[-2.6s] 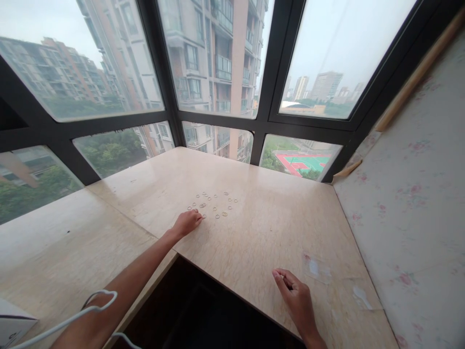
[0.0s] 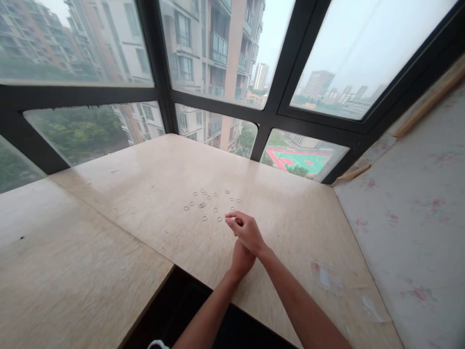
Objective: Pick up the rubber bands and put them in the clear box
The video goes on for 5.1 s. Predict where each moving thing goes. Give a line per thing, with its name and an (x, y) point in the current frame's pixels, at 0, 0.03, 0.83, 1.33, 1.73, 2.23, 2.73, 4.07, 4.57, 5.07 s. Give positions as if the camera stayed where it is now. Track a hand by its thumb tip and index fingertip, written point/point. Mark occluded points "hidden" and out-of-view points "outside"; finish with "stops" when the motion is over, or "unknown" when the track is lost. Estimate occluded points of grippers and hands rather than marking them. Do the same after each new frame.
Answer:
red rubber band: (203, 204) (203, 204) (204, 204) (211, 202) (233, 204) (324, 250) (326, 264) (320, 268) stops
left hand: (255, 240)/(259, 239) (255, 240)/(259, 238) (257, 241)/(258, 248) (255, 241)/(256, 245) (255, 235)/(259, 235) (257, 233)/(258, 233) (258, 234)/(256, 233) (186, 212)/(184, 206) (186, 210)/(184, 210) (184, 214)/(183, 213)
right hand: (228, 220)/(226, 220) (224, 217)/(222, 217) (205, 205)/(206, 205) (214, 205)/(215, 206) (235, 206)/(234, 206) (328, 252)/(324, 252) (334, 267)/(327, 261) (330, 314)/(345, 346) unknown

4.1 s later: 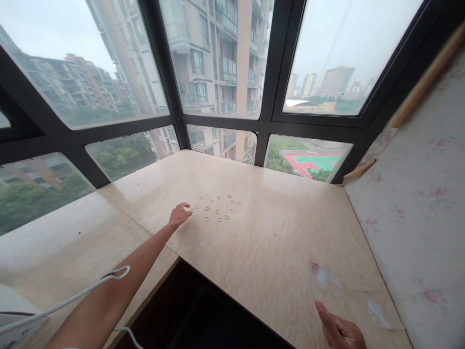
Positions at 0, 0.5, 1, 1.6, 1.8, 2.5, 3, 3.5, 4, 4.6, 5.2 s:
dark red rubber band: (190, 211) (191, 211) (191, 214) (231, 214) (271, 232) (316, 262) (314, 264) (314, 264) hidden hidden hidden
brown rubber band: (232, 210) (232, 210) (232, 210) (232, 210) (232, 210) (232, 210) (232, 210) (232, 210) (232, 210) (236, 213) (274, 227)
left hand: (190, 213)/(190, 208) (191, 212)/(190, 212) (190, 215)/(189, 215) (229, 215)/(229, 216) (268, 232)/(267, 232) (318, 261)/(312, 263) (279, 234)/(268, 242) (252, 234)/(244, 247) (253, 237)/(252, 247) (250, 243)/(251, 249) (246, 233)/(239, 242)

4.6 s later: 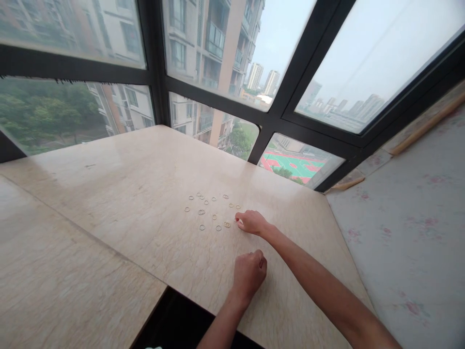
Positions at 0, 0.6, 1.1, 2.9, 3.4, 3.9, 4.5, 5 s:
brown rubber band: (236, 220) (287, 243) (347, 288) hidden hidden hidden hidden hidden
dark rubber band: (187, 209) (187, 209) (187, 209) (187, 209) (188, 212) (196, 218) (332, 261) (336, 279)
left hand: (258, 259)/(259, 266) (257, 250)/(250, 262) (251, 247)/(243, 261) (195, 211)/(192, 208) (189, 211)/(186, 214) (196, 223)/(193, 222) (333, 261)/(324, 260) (333, 277)/(334, 278)
right hand: (240, 223)/(238, 221) (289, 244)/(289, 244) (351, 290)/(349, 294) unknown

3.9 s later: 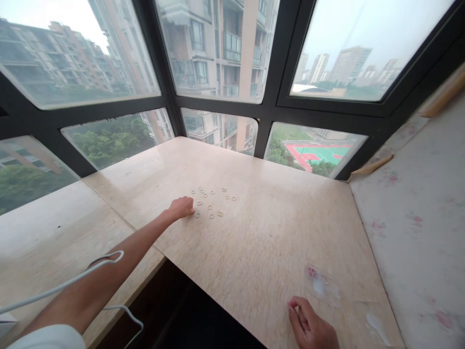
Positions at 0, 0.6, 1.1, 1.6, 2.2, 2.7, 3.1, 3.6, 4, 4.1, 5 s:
dark rubber band: (193, 207) (313, 248) (330, 272) hidden hidden hidden hidden hidden hidden hidden hidden
reddish-brown rubber band: (224, 190) (224, 190) (224, 190) (224, 190) (224, 190) (224, 190) (223, 192) (248, 207) (340, 271) (342, 276) hidden
left hand: (192, 211)/(190, 211) (311, 247)/(304, 247) (324, 269)/(327, 271) (264, 243)/(266, 244) (246, 246)/(249, 248) (246, 245)/(248, 250) (246, 245)/(251, 247) (245, 239)/(250, 237) (246, 237)/(249, 235) (246, 237)/(249, 236) (242, 231)/(245, 233)

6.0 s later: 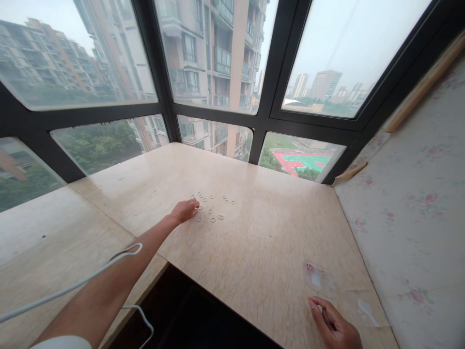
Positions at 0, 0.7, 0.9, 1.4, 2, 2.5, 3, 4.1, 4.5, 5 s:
dark rubber band: (199, 208) (195, 207) (201, 208) (211, 210) (322, 266) (330, 268) hidden hidden hidden hidden
left hand: (196, 209)/(196, 210) (195, 208)/(195, 208) (199, 208)/(199, 211) (209, 208)/(208, 210) (317, 264)/(318, 266) (325, 265)/(327, 266) (267, 249)/(260, 253) (259, 257)/(254, 258) (259, 255)/(255, 256) (257, 248)/(253, 252)
right hand: (311, 308)/(310, 304) (311, 308)/(309, 304) (311, 307)/(309, 304) (313, 305)/(309, 302) (315, 302)/(308, 300) (318, 302)/(310, 302) (313, 301)/(308, 301) (224, 196)/(225, 196) (223, 200)/(227, 199) (231, 200)/(232, 201)

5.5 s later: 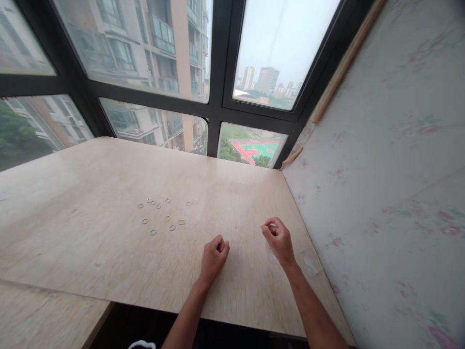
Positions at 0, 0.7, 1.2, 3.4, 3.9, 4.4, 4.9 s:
brown rubber band: (262, 227) (286, 248) (282, 249) stops
dark rubber band: (158, 207) (158, 207) (158, 207) (158, 207) (157, 213) (181, 209) (272, 231)
left hand: (226, 242)/(219, 252) (228, 244)/(219, 255) (229, 253)/(225, 264) (157, 215)/(157, 217) (153, 216)/(154, 217) (178, 212)/(178, 213) (268, 229)/(269, 231)
right hand: (262, 226)/(266, 229) (289, 248)/(287, 248) (261, 276)/(255, 275) unknown

